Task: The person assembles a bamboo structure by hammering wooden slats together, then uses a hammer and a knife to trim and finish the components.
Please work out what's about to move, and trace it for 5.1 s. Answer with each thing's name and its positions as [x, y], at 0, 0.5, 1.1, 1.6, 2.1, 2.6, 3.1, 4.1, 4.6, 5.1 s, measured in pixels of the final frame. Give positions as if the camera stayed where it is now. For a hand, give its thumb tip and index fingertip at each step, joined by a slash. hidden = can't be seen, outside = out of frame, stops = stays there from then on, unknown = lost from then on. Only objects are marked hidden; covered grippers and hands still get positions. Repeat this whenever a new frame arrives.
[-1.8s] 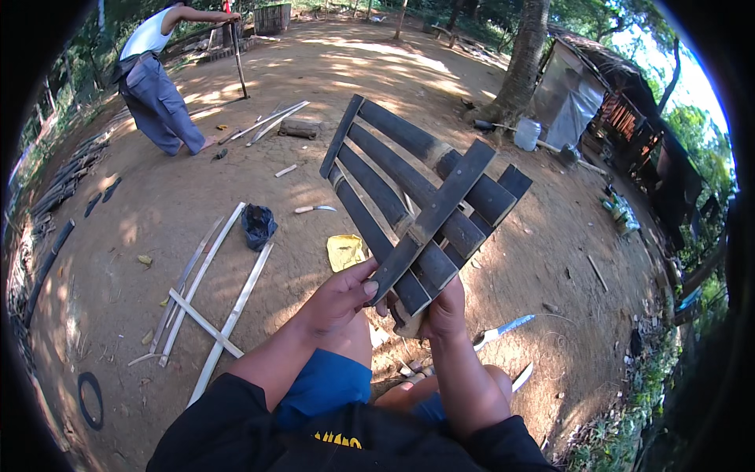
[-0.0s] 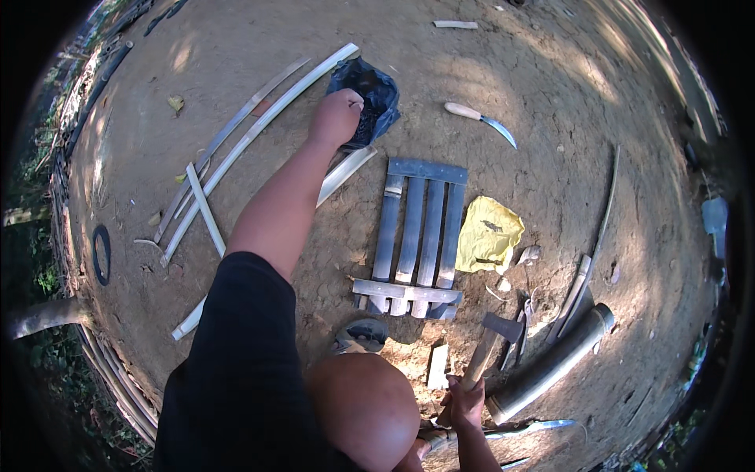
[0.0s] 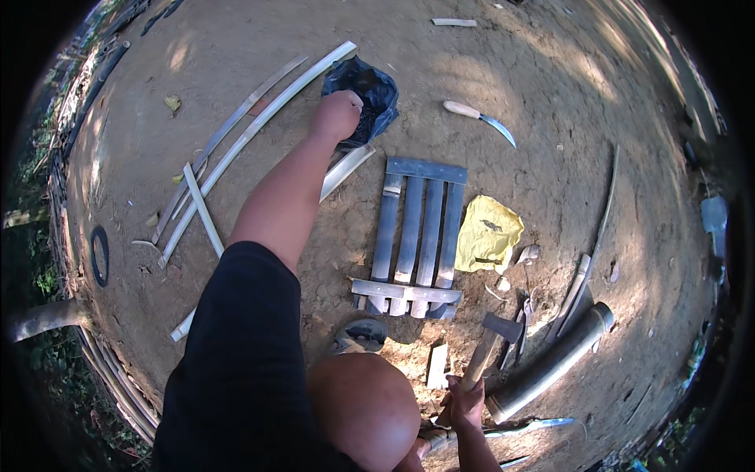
wooden-handled hatchet: [481, 356] [467, 359] [466, 361] [464, 361] [465, 350] [446, 378] [441, 382] [451, 376] [454, 369] [469, 360]
black plastic bag: [367, 99] [367, 99] [367, 99] [367, 99] [367, 99] [367, 99] [367, 99] [365, 106] [377, 101] [326, 190]
left hand: [363, 107]/[361, 103] [365, 116]/[364, 116] [359, 124]/[363, 119] [357, 113]/[357, 107] [349, 172]/[363, 154] [352, 233]/[360, 225] [362, 128]/[362, 123] [339, 111]/[335, 107] [345, 81]/[340, 82] [269, 172]/[273, 168]
right hand: [451, 381]/[465, 375] [435, 381]/[448, 376] [435, 385]/[447, 382] [432, 385]/[447, 379] [437, 374]/[451, 366] [413, 401]/[427, 395] [412, 405]/[425, 400] [421, 397]/[433, 394] [426, 392]/[438, 387] [440, 384]/[452, 375]

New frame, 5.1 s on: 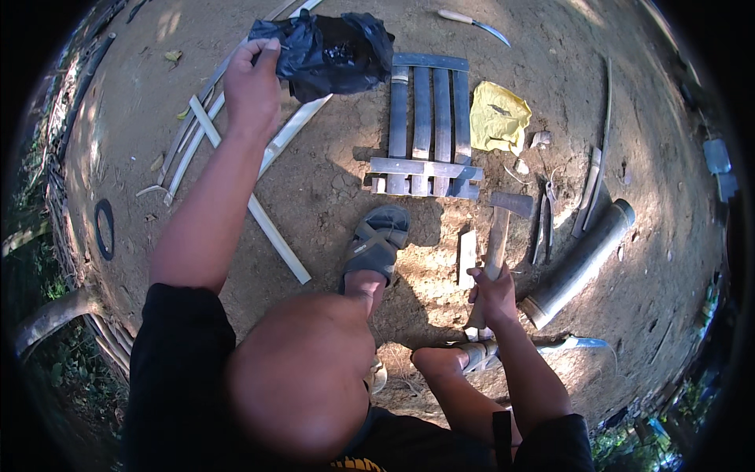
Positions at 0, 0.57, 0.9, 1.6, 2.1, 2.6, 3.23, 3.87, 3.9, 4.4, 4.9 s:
wooden-handled hatchet: [497, 243] [456, 298] [448, 292] [463, 250] [460, 202] [486, 152] [471, 162] [440, 215] [440, 215] [444, 192] [449, 191]
black plastic bag: [330, 53] [291, 152] stops
small metal nail: hidden hidden [366, 192] [360, 130] [412, 160] [416, 161] [412, 167] [414, 167] stops
left hand: [275, 46]/[278, 47] [296, 208]/[294, 204] [354, 194]/[360, 188] [356, 144]/[354, 136] [411, 158]/[409, 155] [413, 163]/[413, 160] [409, 168]/[409, 164] [411, 167]/[411, 167] [410, 168]/[411, 167] [414, 168]/[416, 168] [414, 171]/[416, 171]
right hand: [471, 272]/[482, 266] [428, 328]/[442, 317] [421, 324]/[435, 319] [442, 275]/[452, 271] [447, 233]/[452, 227] [459, 178]/[478, 176] [445, 195]/[460, 188] [420, 250]/[435, 238] [422, 250]/[437, 237] [448, 233]/[460, 210] [448, 238]/[459, 214]

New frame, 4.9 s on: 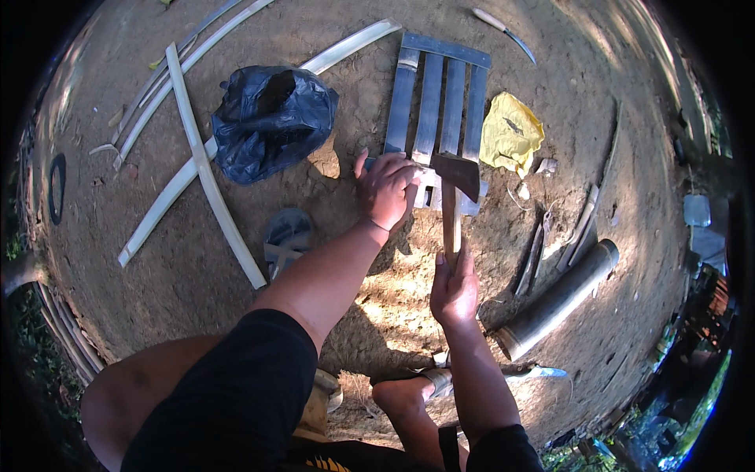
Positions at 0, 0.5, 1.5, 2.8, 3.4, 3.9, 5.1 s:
wooden-handled hatchet: [451, 206] [446, 208] [467, 210] [462, 216] [516, 256] [456, 219] [458, 274]
left hand: [414, 176]/[417, 176] [413, 175]/[417, 176] [414, 181]/[416, 171] [416, 207]/[416, 161] [411, 206]/[414, 159] [414, 206]/[418, 160] [383, 203]/[393, 152]
right hand: [440, 259]/[457, 234] [441, 260]/[458, 237] [452, 257]/[471, 235] [449, 258]/[466, 234] [459, 259]/[465, 249] [446, 263]/[460, 238] [438, 309]/[458, 295]

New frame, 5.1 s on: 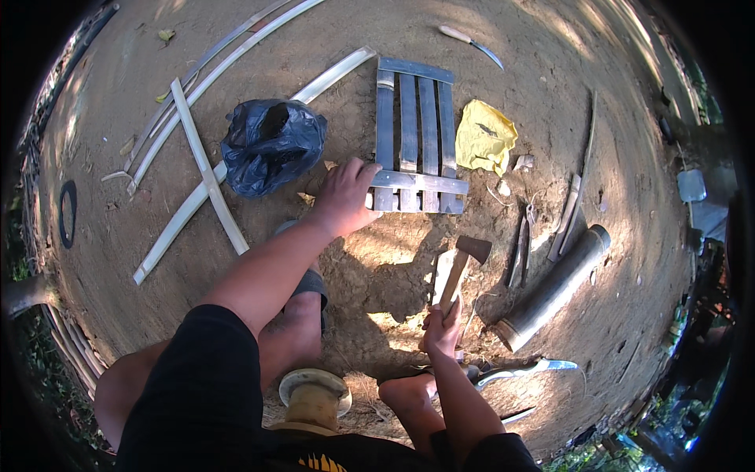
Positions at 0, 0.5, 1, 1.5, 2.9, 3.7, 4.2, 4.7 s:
slatted bamboo frame: [416, 135] [426, 147] [424, 145] [426, 144] [509, 138] hidden outside outside
wooden-handled hatchet: [455, 276] [432, 263] [446, 216] [466, 226] [468, 252] stops
left hand: [372, 211]/[376, 164] [392, 196]/[385, 186] [400, 194]/[387, 200] [405, 194]/[385, 195] [489, 128]/[479, 145] unknown
right hand: [435, 307]/[454, 293] [424, 302]/[443, 286] [454, 261]/[468, 237] [461, 266]/[477, 249] [474, 279]/[521, 252] unknown

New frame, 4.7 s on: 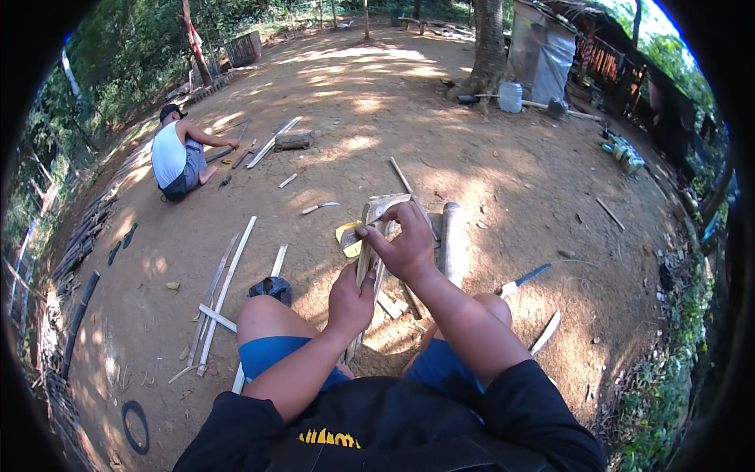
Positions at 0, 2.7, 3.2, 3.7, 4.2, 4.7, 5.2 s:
slatted bamboo frame: [375, 265] [481, 208] [558, 248] [544, 243] [545, 243] [562, 236] [552, 221]
left hand: [372, 273]/[367, 263] [249, 241]/[270, 234] [278, 271]/[286, 272] [366, 392]/[364, 382] [387, 325]/[378, 320] [437, 257]/[431, 260] [439, 251]/[436, 258]
right hand: [361, 233]/[390, 215] [499, 255]/[493, 260] [559, 283]/[556, 278] [548, 272]/[536, 264] [549, 274]/[536, 266] [556, 276]/[542, 272] [547, 282]/[534, 286]

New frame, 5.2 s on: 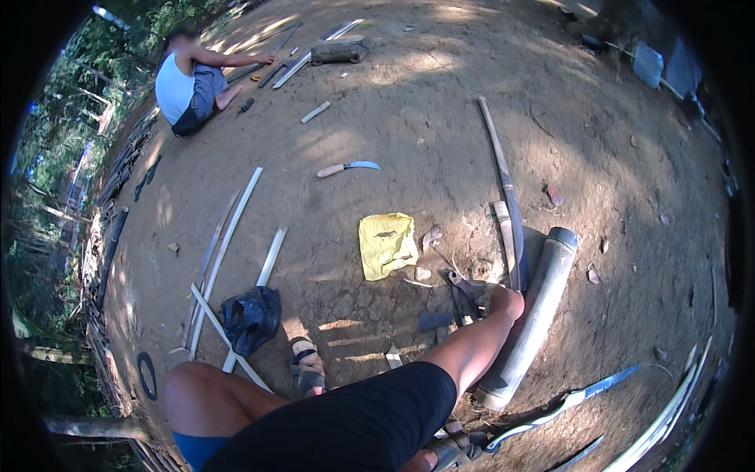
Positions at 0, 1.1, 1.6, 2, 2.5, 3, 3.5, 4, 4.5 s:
slatted bamboo frame: [672, 405] [616, 441] [450, 399] [349, 323] [327, 308] [348, 303] [345, 306] stops
wooden-handled hatchet: [439, 328] [439, 328] [439, 328] [439, 328] [439, 328] [439, 328] [439, 328] [443, 344] [454, 346]
short flat bamboo slat: [506, 242] [369, 290] [329, 316] stops
left hand: [516, 291]/[507, 295] [387, 314]/[392, 312] [260, 263]/[253, 243] [276, 324]/[279, 300] [301, 296]/[296, 294] [325, 289]/[322, 287] [328, 286]/[325, 279] [322, 290]/[318, 281] [325, 292]/[327, 272]
right hand: outside outside [473, 456]/[468, 456] [373, 353]/[372, 353] [354, 360]/[366, 342] [388, 331]/[406, 315] [425, 372]/[442, 353] [433, 378]/[449, 361] [455, 375]/[475, 359]

